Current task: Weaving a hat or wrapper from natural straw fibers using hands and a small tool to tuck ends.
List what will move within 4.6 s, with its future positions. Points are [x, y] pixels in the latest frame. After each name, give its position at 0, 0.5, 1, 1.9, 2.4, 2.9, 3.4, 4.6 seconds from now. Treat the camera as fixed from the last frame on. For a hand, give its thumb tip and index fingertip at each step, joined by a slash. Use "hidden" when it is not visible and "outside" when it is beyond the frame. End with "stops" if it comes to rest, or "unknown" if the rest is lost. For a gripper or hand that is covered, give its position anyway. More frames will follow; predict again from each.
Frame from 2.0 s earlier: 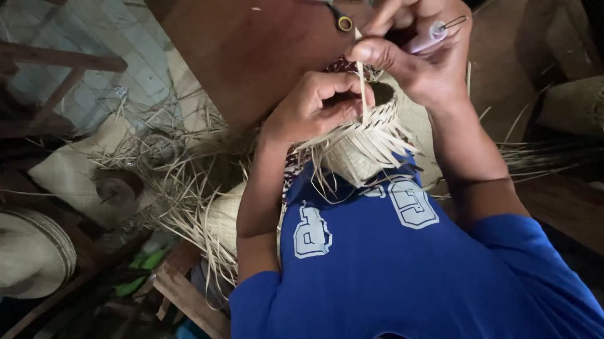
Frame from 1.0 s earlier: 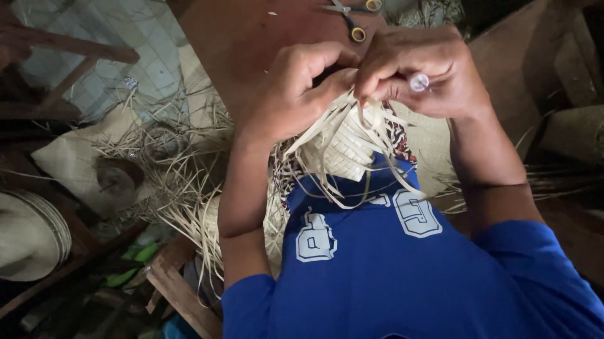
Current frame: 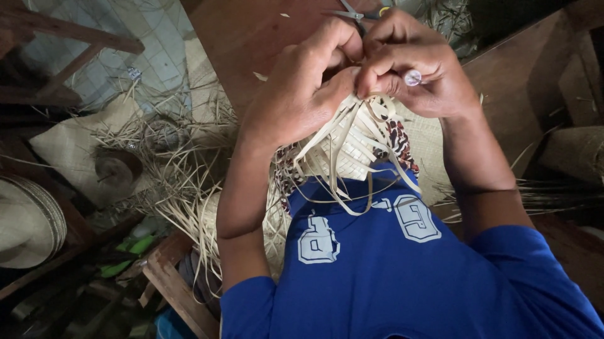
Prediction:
partly woven straw piece: [347, 137] [346, 137] [351, 131] [347, 119] [337, 113] [335, 65] [342, 94] [317, 18]
lilac wire-loop tucking tool: [412, 78] [408, 86] [398, 88] [407, 103] [369, 128] [401, 72] [356, 80] hidden
left hand: [359, 74]/[355, 60] [358, 73]/[354, 53] [348, 69]/[355, 49] [343, 65]/[338, 48] [336, 66]/[330, 46] [305, 56]/[312, 42] [328, 82]/[326, 82] [295, 61]/[289, 42]
right hand: [360, 90]/[363, 89] [364, 88]/[364, 87] [375, 98]/[361, 86] [358, 101]/[364, 91] [356, 80]/[361, 84] [351, 83]/[368, 59] [357, 80]/[355, 71] unknown

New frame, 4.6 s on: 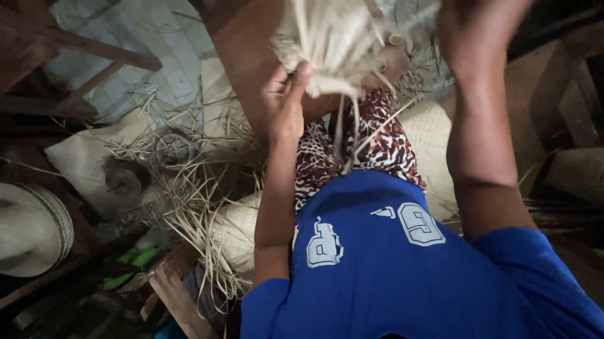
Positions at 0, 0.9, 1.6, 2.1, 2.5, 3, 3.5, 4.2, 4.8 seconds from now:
partly woven straw piece: [328, 40] [298, 17] [316, 27] [325, 31] [328, 32] [325, 31] [322, 30] [330, 40] [330, 54]
lilac wire-loop tucking tool: hidden [381, 44] [400, 86] [398, 89] [407, 87] [407, 94] [400, 90] [375, 89] [357, 40]
left hand: [307, 76]/[302, 60] [323, 64]/[318, 58] [336, 92]/[305, 66] [325, 100]/[299, 71] [331, 104]/[307, 74] [333, 111]/[316, 86] [340, 103]/[321, 80] [327, 86]/[314, 73] [339, 97]/[323, 78]

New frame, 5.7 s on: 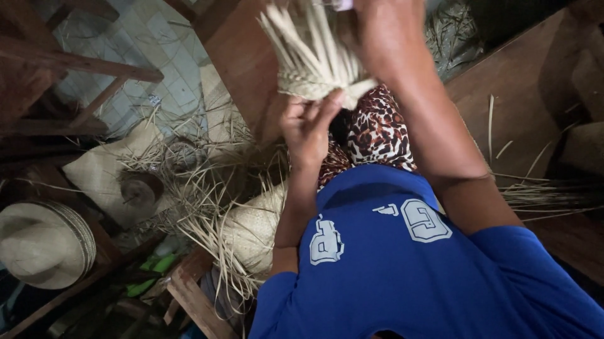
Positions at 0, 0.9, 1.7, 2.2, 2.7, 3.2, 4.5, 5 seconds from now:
partly woven straw piece: [319, 52] [293, 42] [275, 42] [283, 41] [297, 43] [282, 45] [280, 43] [291, 58]
lilac wire-loop tucking tool: [343, 4] [343, 74] [367, 44] [399, 39] [429, 26] [405, 40] [417, 9] [366, 38]
left hand: [333, 104]/[321, 83] [316, 95]/[293, 75] [312, 87]/[291, 74] [313, 97]/[290, 88] [314, 99]/[292, 85] [304, 95]/[286, 85] [274, 72]/[262, 63] [293, 86]/[271, 71]
right hand: [348, 10]/outside [345, 65]/[341, 61] [323, 55]/[324, 48] [348, 37]/[353, 37] [379, 15]/[377, 15] [357, 38]/[351, 20] [393, 8]/[385, 15] [378, 50]/[379, 39]

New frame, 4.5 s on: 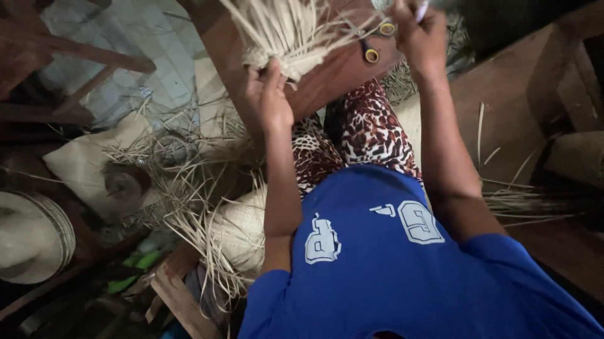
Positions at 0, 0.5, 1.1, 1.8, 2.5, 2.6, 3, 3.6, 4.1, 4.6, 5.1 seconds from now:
partly woven straw piece: [283, 38] [293, 54] [288, 40] [319, 56] [330, 61] [335, 61] [344, 72] [340, 73] [345, 72] [340, 84] [335, 90]
lilac wire-loop tucking tool: [421, 10] [370, 36] [310, 67] hidden hidden hidden [383, 81] hidden hidden hidden hidden
left hand: [276, 66]/[264, 57] [293, 82]/[272, 66] [302, 77]/[266, 53] [295, 71]/[289, 46] [311, 76]/[309, 55] [316, 75]/[312, 55] [327, 87]/[324, 61] [324, 51]/[338, 42] [317, 55]/[349, 43] [320, 51]/[348, 32] [313, 71]/[321, 66]
right hand: [398, 8]/[389, 15] [379, 51]/[381, 40] [308, 74]/[303, 68] [339, 74]/[329, 62] [352, 76]/[342, 68] [349, 84]/[345, 69] [349, 102]/[356, 80] [350, 74]/[339, 35] [342, 68]/[340, 26] [348, 72]/[342, 37] [351, 72]/[324, 49]

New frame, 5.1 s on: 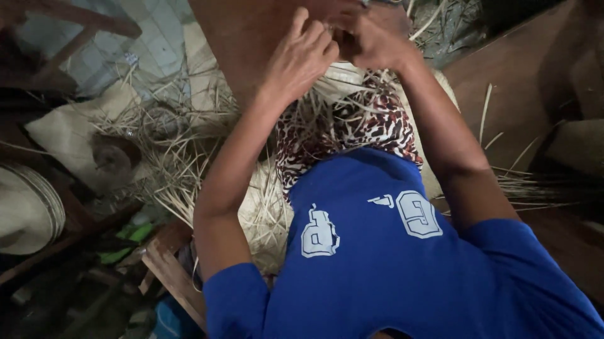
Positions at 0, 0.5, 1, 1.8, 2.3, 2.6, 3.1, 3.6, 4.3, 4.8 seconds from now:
partly woven straw piece: [338, 71] [336, 75] [329, 70] [321, 65] [324, 65] [334, 64] [335, 70] stops
left hand: [315, 49]/[324, 44] [325, 46]/[329, 45] [312, 67]/[333, 48] [276, 30]/[279, 19] [305, 43]/[306, 40] [313, 49]/[315, 42] [316, 55]/[316, 44] [321, 50]/[319, 42] [332, 56]/[329, 43] [329, 57]/[328, 47]
right hand: [357, 51]/[328, 23] [346, 55]/[332, 40] [335, 54]/[323, 25] [330, 58]/[324, 19] [330, 56]/[337, 30] [340, 64]/[336, 55] [337, 61]/[341, 58] [340, 59]/[342, 52] [346, 53]/[345, 59] [342, 53]/[341, 50]

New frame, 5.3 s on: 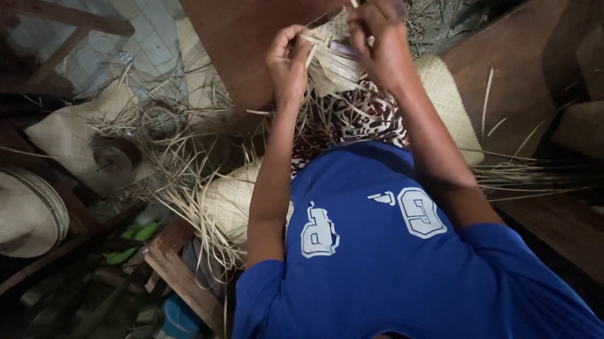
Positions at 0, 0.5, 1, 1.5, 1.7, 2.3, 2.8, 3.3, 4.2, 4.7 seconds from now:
lilac wire-loop tucking tool: [343, 50] [343, 39] [345, 37] [345, 38] [345, 40] [346, 41] [347, 42] [347, 40] [449, 24] [366, 34]
left hand: [309, 41]/[307, 28] [305, 31]/[308, 33] [310, 29]/[311, 29] [308, 34]/[311, 34] [311, 35]/[311, 35] [313, 38]/[316, 36] [317, 41]/[314, 43] [313, 47]/[319, 37] [315, 57]/[313, 51] [315, 56]/[314, 24]
right hand: [365, 27]/[353, 22] [347, 43]/[342, 34] [347, 44]/[339, 34] [348, 44]/[339, 35] [347, 44]/[338, 36] [346, 46]/[341, 40] [345, 45]/[341, 41] [345, 43]/[339, 35] [429, 23]/[436, 32] [337, 40]/[349, 36]

